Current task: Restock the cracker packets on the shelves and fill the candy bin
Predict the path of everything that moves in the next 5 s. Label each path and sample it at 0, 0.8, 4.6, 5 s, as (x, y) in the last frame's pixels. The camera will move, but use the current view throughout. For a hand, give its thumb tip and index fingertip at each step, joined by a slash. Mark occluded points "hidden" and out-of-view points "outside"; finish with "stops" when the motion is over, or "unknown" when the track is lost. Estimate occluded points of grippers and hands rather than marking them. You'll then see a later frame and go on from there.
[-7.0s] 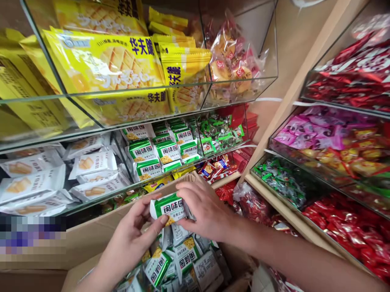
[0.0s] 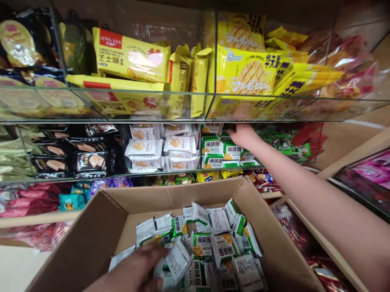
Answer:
left hand: (158, 269)/(167, 246) (172, 224)/(178, 216) (164, 204)/(166, 182) (165, 208)/(171, 201)
right hand: (229, 129)/(229, 120) (209, 212)/(203, 208) (226, 122)/(225, 123) (227, 157)/(226, 157)

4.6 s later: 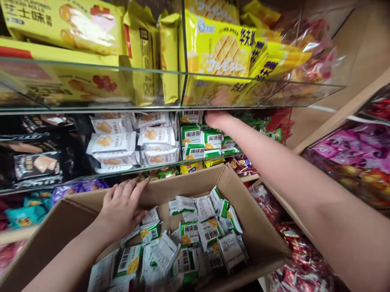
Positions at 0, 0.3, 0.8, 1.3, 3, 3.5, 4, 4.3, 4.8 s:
green and white cracker packet: (150, 232) (150, 232) (148, 230) (183, 202) hidden hidden hidden hidden hidden
green and white cracker packet: hidden hidden hidden hidden (203, 209) (203, 209) (203, 209) (203, 214) (183, 216)
left hand: (143, 206)/(145, 181) (143, 210)/(151, 201) (142, 238)/(149, 234) (171, 210)/(174, 201) (169, 239)/(173, 231) (165, 243)/(168, 234) unknown
right hand: (205, 114)/(205, 115) (206, 149)/(205, 149) (185, 230)/(184, 224) (192, 212)/(181, 179) (206, 110)/(204, 105) (211, 111)/(206, 101) (202, 173)/(201, 176) (190, 218)/(195, 207) (190, 218)/(171, 196)

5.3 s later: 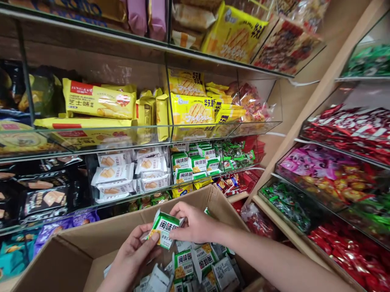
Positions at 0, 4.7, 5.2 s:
left hand: (161, 232)/(158, 225) (160, 230)/(155, 218) (153, 227)/(166, 223)
right hand: (172, 236)/(171, 217) (177, 240)/(172, 218) (179, 242)/(172, 231)

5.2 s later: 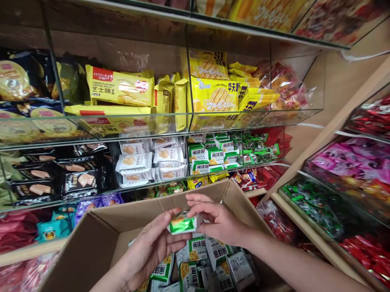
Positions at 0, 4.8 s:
left hand: (170, 214)/(181, 211) (189, 240)/(190, 234)
right hand: (195, 231)/(188, 220) (185, 217)/(187, 219)

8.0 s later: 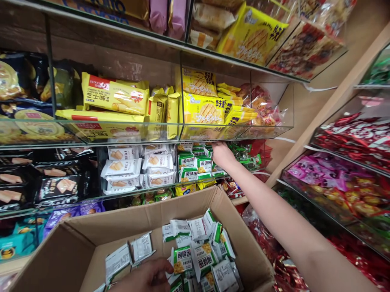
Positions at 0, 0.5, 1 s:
green and white cracker packet: (180, 228) (180, 228) (170, 220)
left hand: (169, 287)/(173, 280) outside (160, 264)/(162, 247)
right hand: (217, 153)/(212, 146) (188, 231)/(185, 230) (172, 229)/(171, 222)

